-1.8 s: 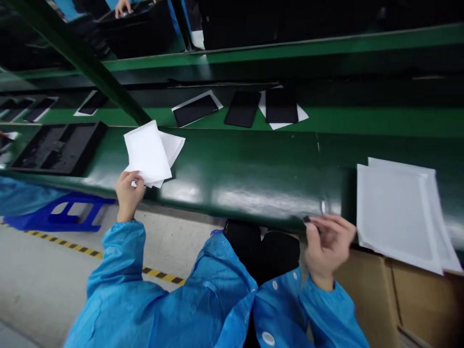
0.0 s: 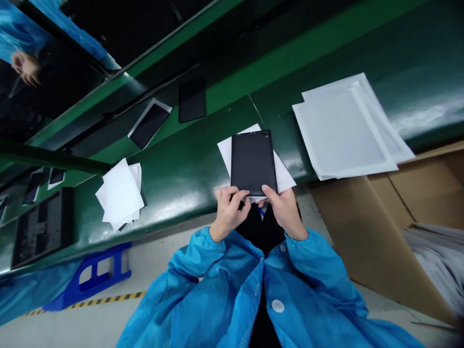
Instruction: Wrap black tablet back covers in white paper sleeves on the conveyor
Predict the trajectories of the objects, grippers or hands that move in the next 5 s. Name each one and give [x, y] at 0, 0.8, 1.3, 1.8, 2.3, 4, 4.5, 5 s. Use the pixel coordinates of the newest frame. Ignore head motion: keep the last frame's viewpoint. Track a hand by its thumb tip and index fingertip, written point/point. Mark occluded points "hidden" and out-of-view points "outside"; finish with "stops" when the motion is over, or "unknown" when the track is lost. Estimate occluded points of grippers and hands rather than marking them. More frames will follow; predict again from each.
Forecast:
black tablet back cover: [253, 163] [257, 164] [280, 170] [295, 191] [269, 201] hidden hidden hidden
white paper sleeve: [256, 164] [260, 165] [226, 186] [193, 164] [212, 160] [252, 181] [300, 160] [358, 134]
white paper sleeve: [122, 190] [122, 190] [122, 190] [122, 190] [122, 190] [122, 190] [119, 189] [152, 174]
left hand: [245, 196]/[248, 192] [238, 193]/[242, 198] [208, 204]/[212, 201] [202, 183]/[206, 180] [219, 184]/[222, 187] [237, 209]/[239, 210] [133, 214]/[135, 208] [185, 188]/[180, 195]
right hand: [258, 183]/[261, 171] [256, 190]/[255, 190] [296, 188]/[307, 185] [304, 219]/[307, 219] [287, 211]/[292, 215] [264, 204]/[265, 210] unknown

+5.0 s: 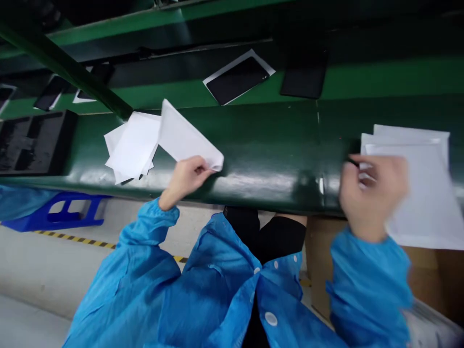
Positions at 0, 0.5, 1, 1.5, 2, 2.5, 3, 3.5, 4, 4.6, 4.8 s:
black tablet back cover: [304, 73] [309, 66] [308, 117] [333, 187] [337, 195] [336, 205] [330, 205] [330, 205] [324, 208] hidden hidden
white paper sleeve: [185, 138] [214, 150] [215, 150] [225, 150] [234, 154] [244, 157] [240, 156] [238, 154] [243, 151] [282, 183] [284, 188]
left hand: [212, 168]/[202, 173] [238, 167]/[238, 172] [231, 174]/[242, 166] [234, 175]/[237, 170] [244, 175]/[241, 175] [256, 176]/[248, 181] [255, 174]/[248, 179] [258, 171]/[249, 177] [266, 176]/[256, 182] [301, 231]/[284, 230] [303, 214]/[286, 214]

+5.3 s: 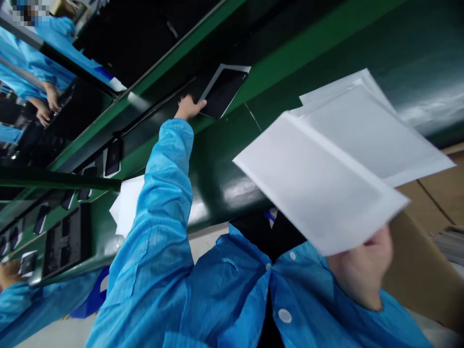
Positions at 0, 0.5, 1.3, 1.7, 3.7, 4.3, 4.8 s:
white paper sleeve: [319, 184] [356, 140] stops
black tablet back cover: [223, 93] [217, 83] [237, 201] [264, 199] [261, 223] hidden hidden
white paper sleeve: [223, 89] [214, 79] [214, 198] [200, 191] [194, 209] [232, 215] [323, 180]
left hand: [205, 100]/[194, 100] [199, 83]/[197, 89] [214, 219]/[207, 213] [191, 212]/[182, 202] [220, 205]/[216, 213] [269, 242]/[259, 245] [229, 200]/[226, 193]
right hand: [330, 213]/[357, 201] [391, 182]/[401, 199] [255, 223]/[257, 229] [288, 215]/[289, 222] [281, 235]/[280, 236] [255, 239]/[259, 240] [356, 216]/[359, 221]

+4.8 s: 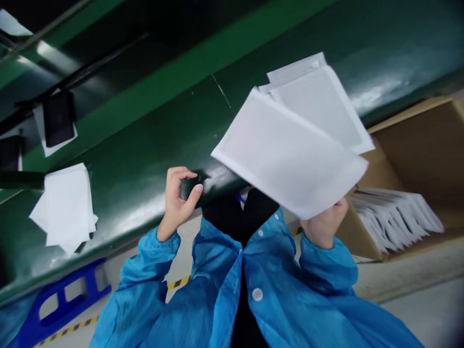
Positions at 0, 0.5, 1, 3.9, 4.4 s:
white paper sleeve: [289, 155] [318, 120] [335, 126] hidden hidden
stack of filled white sleeves: [308, 97] [321, 120] [345, 126] hidden hidden
black tablet back cover: [59, 118] [59, 118] [59, 118] [59, 118] [74, 109]
white paper sleeve: [54, 127] [54, 127] [54, 127] [54, 127] [77, 112]
left hand: [200, 184]/[197, 177] [285, 77]/[277, 58] [316, 95]/[307, 83] [144, 122]/[143, 111] [107, 128]/[107, 123]
right hand: [311, 185]/[312, 190] [369, 163]/[340, 162] [347, 149]/[346, 140] unknown

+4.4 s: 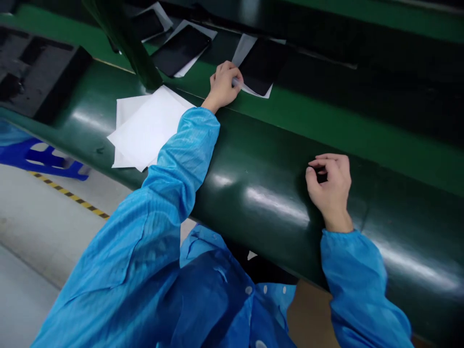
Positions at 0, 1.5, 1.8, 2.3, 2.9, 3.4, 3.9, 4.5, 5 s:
black tablet back cover: [261, 66] [359, 177] [362, 181] [385, 173] [372, 162] [372, 165] [358, 163] [341, 182] [343, 216]
white paper sleeve: [254, 67] [261, 165] [258, 164] [258, 164] [249, 159] [249, 155] [248, 150] [249, 141] [288, 169]
left hand: [237, 89]/[242, 86] [287, 170]/[276, 160] [306, 165]/[290, 152] [295, 174]/[274, 174] [270, 175]/[270, 178] [267, 171]/[268, 173] [268, 157]/[264, 162] [267, 153]/[264, 157] [312, 195]/[300, 195]
right hand: [306, 170]/[305, 167] [403, 163]/[380, 167] [358, 175]/[352, 170] [372, 171]/[372, 160] [373, 174]/[374, 161] [435, 170]/[378, 156] [397, 164]/[359, 162] [354, 183]/[337, 161] [302, 206]/[301, 185]

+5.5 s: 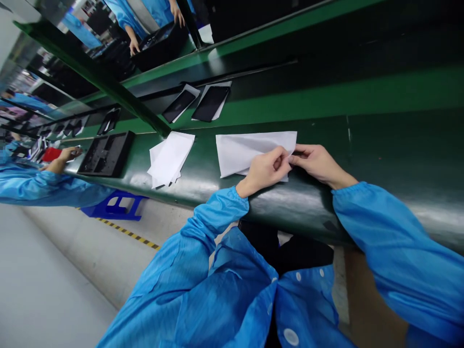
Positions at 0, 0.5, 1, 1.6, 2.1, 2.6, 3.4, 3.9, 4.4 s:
white paper sleeve: [255, 155] [276, 129] [272, 140] [274, 139] [266, 144] [264, 141] [317, 109] [348, 94] outside
black tablet back cover: [211, 102] [211, 102] [211, 102] [211, 102] [211, 102] [211, 102] [241, 95] [260, 88] [348, 186]
white paper sleeve: [212, 102] [212, 102] [212, 102] [212, 102] [212, 102] [212, 102] [243, 94] [262, 88] [355, 180]
left hand: [288, 157]/[281, 162] [227, 152]/[221, 151] [229, 151]/[224, 156] [232, 154]/[226, 160] [234, 154]/[231, 151] [219, 138]/[229, 150] [214, 121]/[223, 111] [225, 113]/[229, 109] [255, 184]/[282, 180]
right hand: [280, 160]/[283, 157] [302, 133]/[302, 135] [298, 137]/[301, 140] [300, 135]/[309, 141] [292, 140]/[298, 143] [296, 134]/[296, 144] [342, 109]/[343, 125] [376, 96]/[370, 112] outside

